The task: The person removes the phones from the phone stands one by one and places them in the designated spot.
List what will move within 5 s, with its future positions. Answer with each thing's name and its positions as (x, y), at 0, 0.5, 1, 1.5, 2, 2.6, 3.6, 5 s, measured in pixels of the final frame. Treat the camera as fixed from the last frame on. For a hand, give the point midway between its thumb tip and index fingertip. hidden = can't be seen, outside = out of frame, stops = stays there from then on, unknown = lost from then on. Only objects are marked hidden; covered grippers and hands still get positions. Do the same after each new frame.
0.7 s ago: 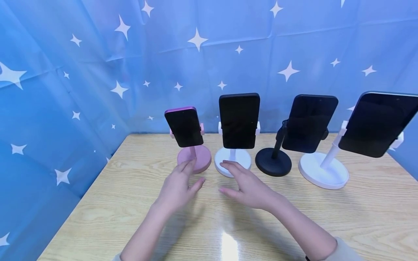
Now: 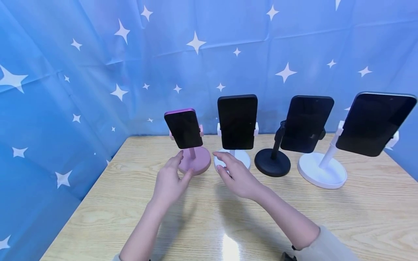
purple-edged smartphone: (184, 128) (184, 128) (184, 128) (184, 128) (183, 129) (184, 131) (184, 137) (211, 155)
pink phone stand: (192, 153) (192, 153) (192, 153) (192, 153) (191, 154) (192, 155) (191, 162) (212, 183)
left hand: (192, 160) (185, 155) (178, 148) (178, 137) (180, 135) (181, 136) (179, 142) (202, 160)
right hand: (220, 160) (212, 153) (208, 142) (205, 134) (205, 128) (204, 129) (205, 137) (235, 160)

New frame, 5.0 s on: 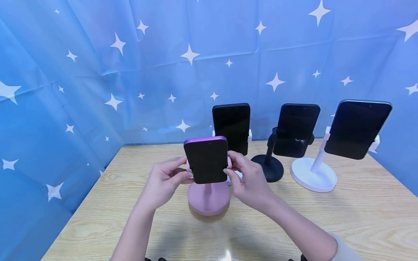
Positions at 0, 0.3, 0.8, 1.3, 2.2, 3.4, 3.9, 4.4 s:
purple-edged smartphone: (207, 160) (217, 164) (236, 172) (249, 181) (252, 189) (251, 191) (251, 190) (246, 189)
pink phone stand: (208, 188) (216, 192) (229, 200) (238, 206) (238, 210) (238, 210) (239, 210) (231, 212)
left hand: (199, 166) (208, 169) (224, 178) (235, 186) (237, 195) (233, 187) (239, 184) (248, 187)
right hand: (231, 164) (240, 168) (256, 175) (269, 184) (272, 194) (272, 194) (276, 187) (236, 193)

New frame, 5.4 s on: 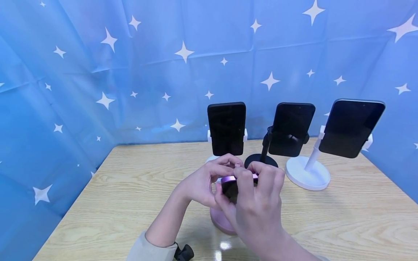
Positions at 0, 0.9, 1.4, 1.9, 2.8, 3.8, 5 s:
purple-edged smartphone: (240, 190) (237, 189) (240, 190) (244, 194) (249, 201) (249, 203) (288, 215)
pink phone stand: (222, 214) (221, 214) (222, 214) (223, 215) (229, 201) (231, 202) (235, 204)
left hand: (245, 190) (242, 194) (238, 193) (242, 194) (243, 199) (246, 197) (254, 193)

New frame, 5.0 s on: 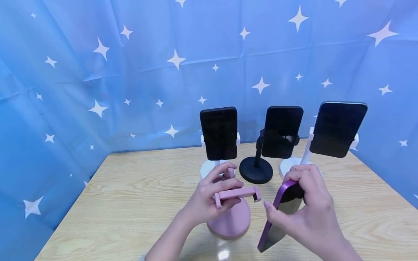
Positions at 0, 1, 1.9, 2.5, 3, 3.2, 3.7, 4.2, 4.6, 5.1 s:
purple-edged smartphone: (281, 215) (287, 221) (286, 226) (285, 228) (282, 229) stops
pink phone stand: (229, 207) (189, 187) (178, 169) stops
left hand: (247, 194) (196, 166) (186, 147) (182, 148) stops
right hand: (279, 194) (279, 195) (275, 200) (272, 202) (269, 204) (270, 204) (271, 206) (270, 207) stops

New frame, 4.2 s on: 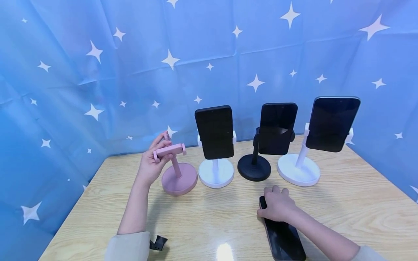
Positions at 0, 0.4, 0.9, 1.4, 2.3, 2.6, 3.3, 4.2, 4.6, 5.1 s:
left hand: (176, 150) (176, 149) (176, 149) (176, 149) (177, 148) (175, 149) (186, 164) (212, 166) (211, 159) (209, 148)
right hand: (268, 204) (267, 204) (265, 203) (264, 204) (264, 205) (264, 205) (263, 205) (242, 185) (241, 171) (240, 153)

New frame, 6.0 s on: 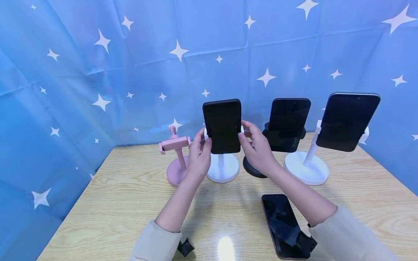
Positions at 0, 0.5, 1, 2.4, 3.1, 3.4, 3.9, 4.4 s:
black smartphone: (223, 126) (223, 126) (224, 127) (232, 134) (241, 147) (244, 152) (247, 159) (247, 164)
white phone stand: (221, 159) (221, 159) (221, 159) (226, 169) (230, 184) (233, 190) (235, 196) (235, 198)
left hand: (215, 132) (215, 131) (215, 131) (221, 141) (228, 159) (229, 163) (232, 170) (233, 173)
right hand: (245, 128) (245, 128) (244, 130) (253, 140) (263, 154) (266, 160) (268, 166) (270, 172)

